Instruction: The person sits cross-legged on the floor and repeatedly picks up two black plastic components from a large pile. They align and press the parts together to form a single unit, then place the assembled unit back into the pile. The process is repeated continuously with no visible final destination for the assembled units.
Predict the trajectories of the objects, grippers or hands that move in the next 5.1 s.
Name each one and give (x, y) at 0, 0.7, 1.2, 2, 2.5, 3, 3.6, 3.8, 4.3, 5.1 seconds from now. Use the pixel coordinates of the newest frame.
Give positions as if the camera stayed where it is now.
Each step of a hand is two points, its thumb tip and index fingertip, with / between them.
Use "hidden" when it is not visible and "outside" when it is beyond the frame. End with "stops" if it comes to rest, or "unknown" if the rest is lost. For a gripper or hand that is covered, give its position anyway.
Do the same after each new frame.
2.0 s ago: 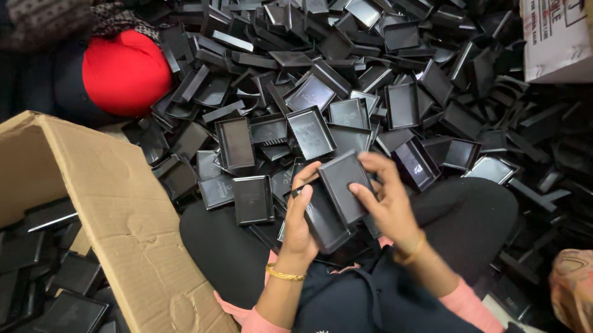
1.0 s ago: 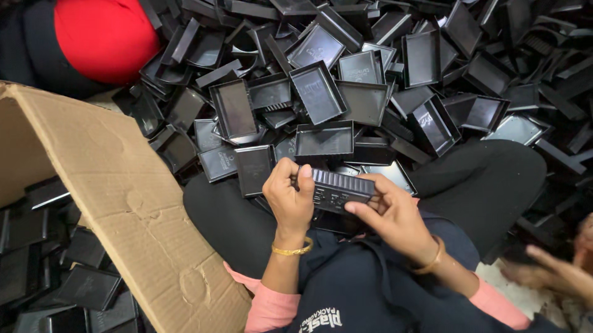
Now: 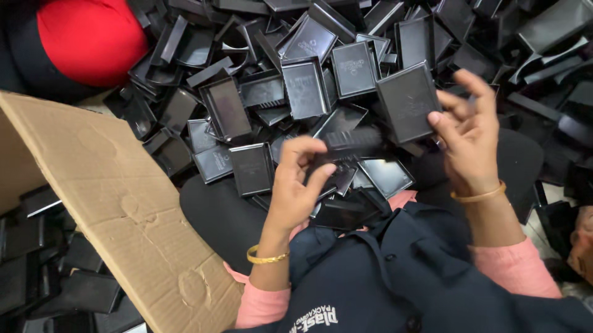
black ribbed plastic tray: (347, 144) (327, 174) (338, 176) hidden hidden hidden hidden hidden hidden hidden
black plastic lid: (410, 102) (347, 168) (336, 189) hidden hidden hidden hidden hidden hidden hidden
black ribbed plastic tray: (305, 88) (305, 88) (305, 88) (309, 91) (288, 167) (326, 171) (334, 184) (330, 170) hidden hidden
black plastic lid: hidden hidden hidden hidden (386, 138) (358, 162) (334, 196) (332, 181) hidden hidden
black plastic lid: hidden hidden hidden hidden hidden hidden (354, 164) (353, 164) (350, 164) (322, 167)
left hand: (331, 166)/(322, 144) (311, 153)/(326, 128) (326, 164)/(305, 170) (307, 137)/(307, 129) (253, 148)/(273, 120) (290, 143)/(321, 123) (299, 149)/(298, 166) (309, 162)/(299, 164) (266, 117)/(266, 112) (290, 149)/(311, 124)
right hand: (425, 122)/(441, 96) (348, 187)/(358, 146) (353, 200)/(348, 179) (368, 157)/(367, 123) (364, 173)/(377, 125) (351, 199)/(372, 142) (342, 211)/(356, 181) (345, 196)/(349, 177) (348, 175)/(360, 135) (333, 211)/(336, 159)

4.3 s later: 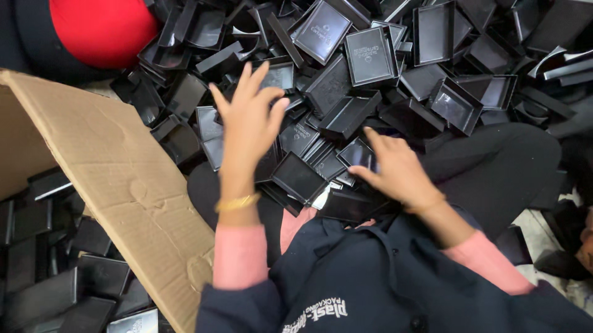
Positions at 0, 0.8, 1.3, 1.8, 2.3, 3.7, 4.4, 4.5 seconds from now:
black ribbed plastic tray: hidden (317, 161) (318, 162) (328, 167) hidden hidden hidden hidden
black plastic lid: (358, 156) (330, 157) (331, 159) (329, 180) hidden hidden hidden hidden
black plastic lid: hidden hidden hidden hidden (370, 137) (347, 173) hidden hidden
left hand: (276, 106)/(275, 100) (300, 138)/(321, 114) (289, 140)/(313, 113) (309, 144)/(291, 159) (284, 147)/(310, 141) (338, 139)/(323, 139) (141, 142)/(160, 99) (322, 67)/(313, 43)
right hand: (356, 167)/(369, 126) (340, 202)/(345, 150) (339, 200)/(342, 148) (343, 191)/(345, 168) (383, 145)/(383, 127) (361, 167)/(340, 162) (320, 204)/(305, 158) (323, 207)/(298, 165)

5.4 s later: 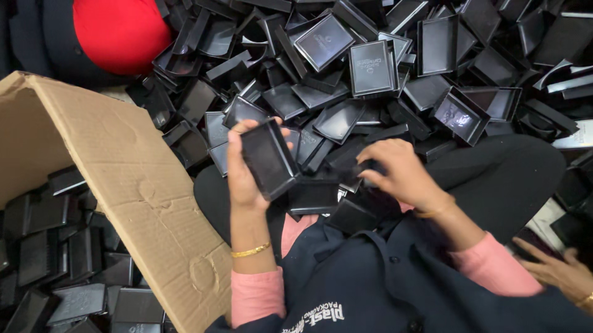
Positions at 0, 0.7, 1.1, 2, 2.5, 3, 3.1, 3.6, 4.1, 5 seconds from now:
black ribbed plastic tray: (269, 159) (327, 163) (348, 176) hidden hidden hidden hidden hidden hidden hidden
black plastic lid: (350, 168) (349, 157) (341, 189) hidden hidden hidden hidden hidden hidden hidden
black ribbed plastic tray: hidden hidden hidden (286, 154) (323, 169) (336, 164) (337, 163) (341, 163) hidden hidden
black plastic lid: (339, 120) (339, 120) (339, 120) (336, 129) (353, 150) (349, 158) (350, 158) (339, 176) hidden hidden
black plastic lid with logo: (372, 68) (372, 68) (372, 68) (372, 68) (372, 68) (372, 68) (372, 68) (372, 68) (372, 68) (374, 155)
left hand: (232, 132)/(259, 123) (307, 134)/(334, 126) (320, 139)/(323, 148) (285, 142)/(255, 119) (308, 151)/(318, 118) (318, 134)/(332, 124) (326, 136)/(338, 122) (322, 142)/(304, 150) (48, 242)/(45, 235) (315, 127)/(335, 111)
right hand: (362, 176)/(361, 161) (352, 184)/(363, 138) (362, 183)/(344, 174) (350, 143)/(348, 127) (370, 139)/(372, 134) (350, 186)/(360, 139) (349, 189)/(356, 146) (353, 190)/(354, 164) (382, 113)/(398, 67) (366, 190)/(380, 147)

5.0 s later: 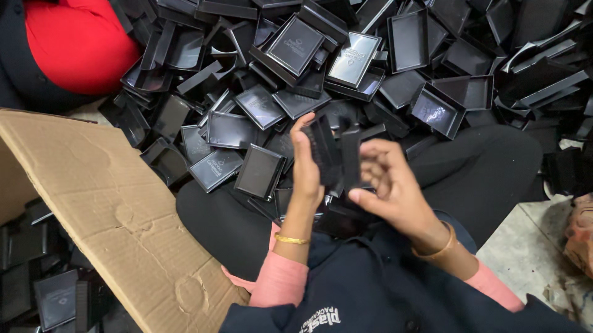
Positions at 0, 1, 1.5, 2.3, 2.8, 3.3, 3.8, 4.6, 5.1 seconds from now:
black ribbed plastic tray: (323, 151) (301, 178) hidden hidden hidden hidden hidden hidden hidden
black plastic lid with logo: (351, 162) (302, 194) hidden hidden hidden hidden hidden hidden hidden
black plastic lid with logo: (295, 45) (295, 45) (290, 52) (413, 112) (356, 154) (347, 158) (337, 195) hidden hidden
black ribbed plastic tray: hidden hidden hidden (317, 108) (336, 164) (324, 165) (343, 190) hidden hidden
black ribbed plastic tray: hidden hidden hidden hidden hidden hidden hidden (392, 118) (410, 137)
left hand: (295, 133)/(314, 115) (243, 160)/(259, 165) (267, 131)/(267, 123) (331, 154)/(320, 134) (324, 147)/(325, 124) (298, 146)/(315, 115) (315, 149)/(325, 152) (197, 187)/(238, 168) (313, 163)/(307, 118)
right hand: (350, 193)/(361, 149) (333, 202)/(335, 173) (326, 65)/(278, 29) (406, 151)/(406, 114) (365, 172)/(350, 141) (348, 190)/(356, 142) (350, 198)/(334, 185) (399, 135)/(403, 113) (412, 162)/(426, 118)

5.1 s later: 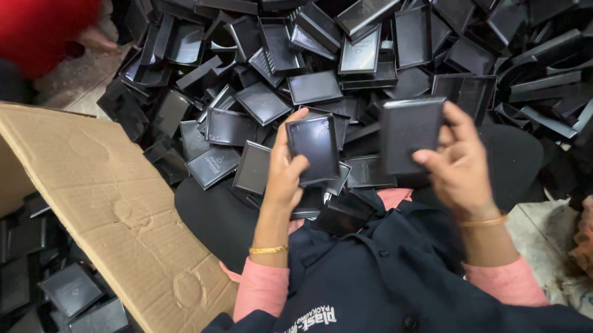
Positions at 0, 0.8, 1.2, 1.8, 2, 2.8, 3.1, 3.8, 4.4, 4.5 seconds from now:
black plastic lid: (313, 150) (342, 172) (346, 177) hidden hidden hidden hidden hidden hidden hidden
black ribbed plastic tray: (410, 135) (354, 169) (350, 168) hidden hidden hidden hidden hidden hidden hidden
black plastic lid: (254, 167) (254, 167) (254, 167) (254, 167) (268, 160) (305, 173) (309, 172) (313, 165) (322, 162) (329, 161)
black ribbed plastic tray: hidden hidden hidden hidden hidden (320, 154) (317, 166) (319, 158) (325, 155) (331, 155)
left hand: (312, 160)/(307, 115) (330, 143)/(349, 125) (340, 157)/(319, 153) (114, 214)/(146, 179) (285, 165)/(259, 134) (277, 141)/(303, 123) (272, 146)/(298, 125) (279, 144)/(290, 129) (285, 146)/(306, 132) (283, 144)/(306, 133)
right hand: (412, 160)/(426, 116) (355, 185)/(362, 145) (359, 190)/(351, 172) (352, 171)/(343, 150) (337, 188)/(326, 166) (329, 188)/(330, 146) (329, 197)/(325, 158) (331, 183)/(331, 153) (338, 183)/(340, 149) (347, 175)/(348, 150)

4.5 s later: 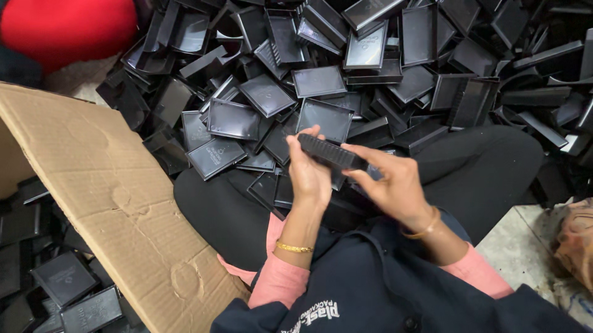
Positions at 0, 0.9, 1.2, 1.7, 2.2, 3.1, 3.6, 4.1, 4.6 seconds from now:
black ribbed plastic tray: hidden hidden (307, 168) (298, 148) (311, 164) (328, 167) (195, 227) hidden hidden
black plastic lid: (325, 119) (325, 119) (322, 117) (329, 157) (330, 153) (326, 180) (197, 233) hidden hidden
black plastic tray: hidden hidden hidden hidden hidden hidden (308, 175) (295, 163) (329, 168)
black plastic lid: hidden hidden hidden hidden hidden hidden hidden (406, 103) (350, 126)
left hand: (284, 139)/(307, 129) (199, 242)/(210, 226) (315, 185)/(317, 170) (301, 164)/(292, 120) (281, 138)/(313, 125) (299, 137)/(308, 147) (137, 189)/(192, 188) (327, 186)/(324, 150) (295, 132)/(319, 115)
right hand: (347, 172)/(349, 146) (344, 148)/(334, 134) (329, 161)/(320, 145) (359, 160)/(361, 130) (334, 187)/(343, 148) (354, 183)/(340, 168) (415, 144)/(414, 120) (409, 103)/(420, 82) (357, 143)/(379, 120)

